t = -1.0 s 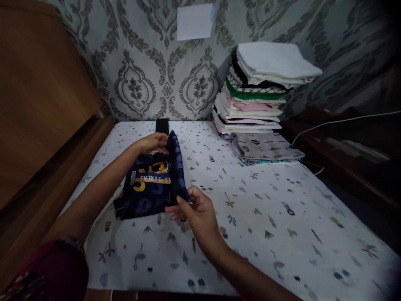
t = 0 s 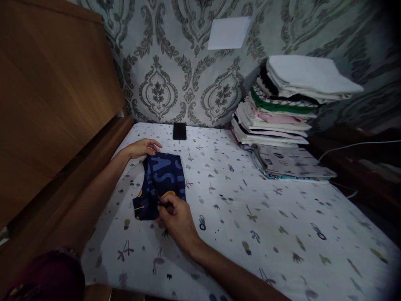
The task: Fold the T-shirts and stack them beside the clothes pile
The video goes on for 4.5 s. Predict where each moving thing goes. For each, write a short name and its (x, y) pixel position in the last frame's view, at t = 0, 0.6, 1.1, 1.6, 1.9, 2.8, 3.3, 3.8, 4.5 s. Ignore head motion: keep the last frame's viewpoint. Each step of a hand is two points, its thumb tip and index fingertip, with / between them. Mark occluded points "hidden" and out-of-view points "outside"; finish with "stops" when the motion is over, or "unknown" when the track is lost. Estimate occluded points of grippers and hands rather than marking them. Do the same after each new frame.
left hand: (155, 156)/(160, 148) (153, 155)/(156, 150) (157, 156)/(161, 151) (168, 172)/(160, 158) (169, 172)/(160, 159) (171, 209)/(178, 205) (180, 215)/(178, 217) (143, 223)/(140, 221) (140, 213)/(139, 218)
right hand: (158, 207)/(158, 207) (141, 204)/(138, 206) (146, 197)/(143, 195) (171, 155)/(175, 156) (171, 158)/(178, 158) (155, 177)/(151, 172) (155, 180)/(151, 172) (151, 217)/(151, 208) (155, 204)/(153, 209)

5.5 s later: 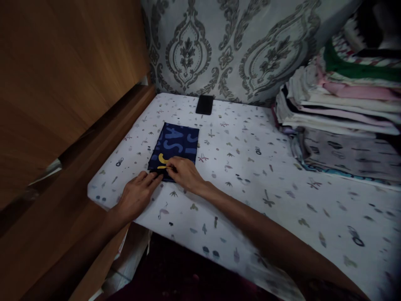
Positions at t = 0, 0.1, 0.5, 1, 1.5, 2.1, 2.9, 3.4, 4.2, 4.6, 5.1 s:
navy T-shirt with blue and yellow letters: (175, 151) (175, 151) (175, 152) (175, 152) (174, 151) (174, 153) (172, 153) (173, 153) (182, 154) (288, 158) (374, 150)
left hand: (148, 184)/(162, 175) (147, 184)/(162, 175) (148, 184)/(163, 173) (152, 181)/(163, 175) (142, 176)/(152, 170) (185, 141)/(186, 129) (168, 127)/(168, 127) (176, 130)/(174, 127) (178, 125)/(173, 128) (255, 138)/(241, 133) (344, 145)/(327, 140)
right hand: (168, 168)/(165, 170) (169, 167)/(166, 168) (168, 166)/(167, 167) (169, 166)/(167, 167) (161, 178)/(162, 176) (154, 188)/(151, 169) (181, 160)/(176, 156) (191, 164)/(199, 155) (201, 166)/(205, 167) (381, 175)/(353, 171) outside

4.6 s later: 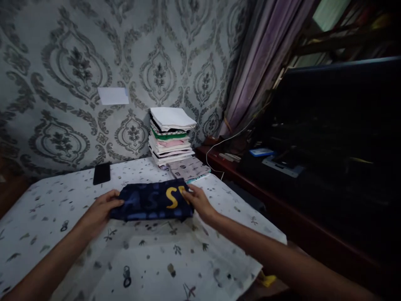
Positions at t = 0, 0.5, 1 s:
navy T-shirt with blue and yellow letters: (152, 201) (190, 168) (189, 168)
left hand: (127, 199)/(120, 198) (179, 171)/(174, 171) (173, 175)/(168, 175)
right hand: (181, 189)/(180, 188) (201, 161)/(204, 162) (198, 160)/(199, 154)

